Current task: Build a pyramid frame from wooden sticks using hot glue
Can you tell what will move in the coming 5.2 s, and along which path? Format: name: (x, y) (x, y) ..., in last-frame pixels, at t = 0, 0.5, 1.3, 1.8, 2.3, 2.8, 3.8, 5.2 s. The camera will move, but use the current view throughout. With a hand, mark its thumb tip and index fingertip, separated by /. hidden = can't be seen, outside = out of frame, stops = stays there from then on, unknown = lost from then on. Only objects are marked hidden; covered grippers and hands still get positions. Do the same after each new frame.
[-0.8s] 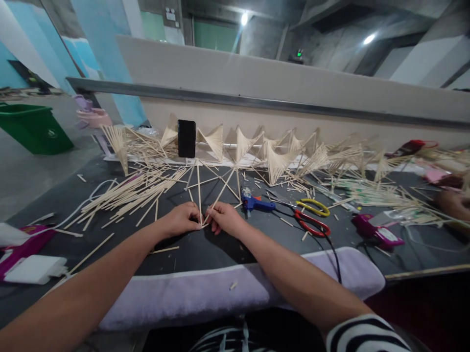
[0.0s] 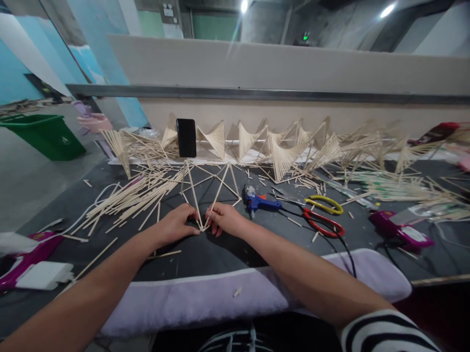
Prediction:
left hand: (197, 231)/(198, 222) (210, 188)/(211, 181) (222, 178)/(223, 181) (220, 179)/(224, 181) (221, 179)/(224, 181) (219, 179)/(223, 183) (219, 186)/(219, 184) (196, 227)/(200, 222)
right hand: (206, 214)/(207, 217) (206, 212)/(208, 216) (239, 181)/(233, 174) (229, 165)/(223, 163) (228, 166)/(222, 163) (228, 166)/(223, 164) (224, 164)/(222, 164) (224, 164)/(222, 164)

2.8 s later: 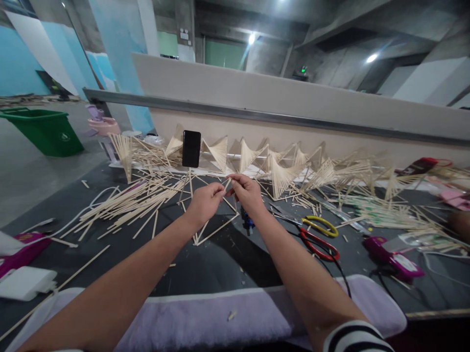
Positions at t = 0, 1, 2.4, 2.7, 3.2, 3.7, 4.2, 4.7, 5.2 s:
left hand: (223, 193)/(226, 197) (222, 199)/(222, 197) (195, 240)/(198, 234) (196, 245)/(196, 234) (200, 243)/(198, 237) stops

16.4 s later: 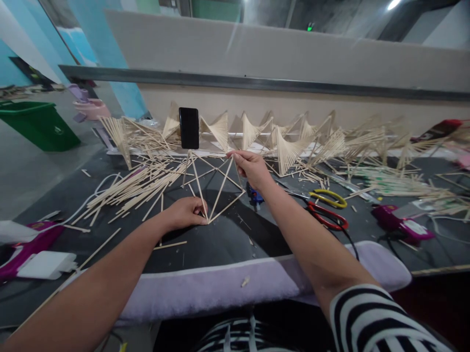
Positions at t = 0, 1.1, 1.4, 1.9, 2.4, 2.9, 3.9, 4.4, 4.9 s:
right hand: (234, 154)/(227, 156) (232, 153)/(227, 157) (235, 155)/(228, 151) (226, 204)/(225, 199) (211, 213)/(210, 216) (210, 213)/(210, 215) (213, 221)/(210, 218) stops

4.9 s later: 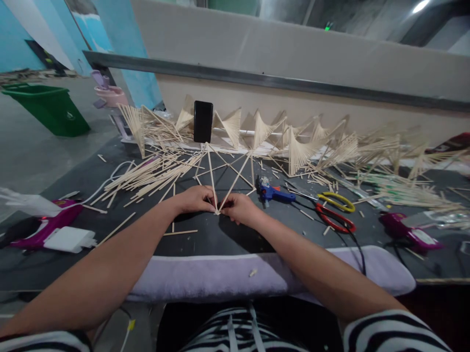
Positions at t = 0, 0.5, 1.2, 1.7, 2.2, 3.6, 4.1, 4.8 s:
blue hot glue gun: (272, 194) (272, 194) (266, 193) (271, 188) (249, 220) (241, 219) stops
right hand: (222, 213)/(219, 210) (222, 212)/(218, 209) (268, 199)/(258, 188) (280, 195)/(274, 179) (247, 226)/(252, 227) (240, 226)/(248, 228) stops

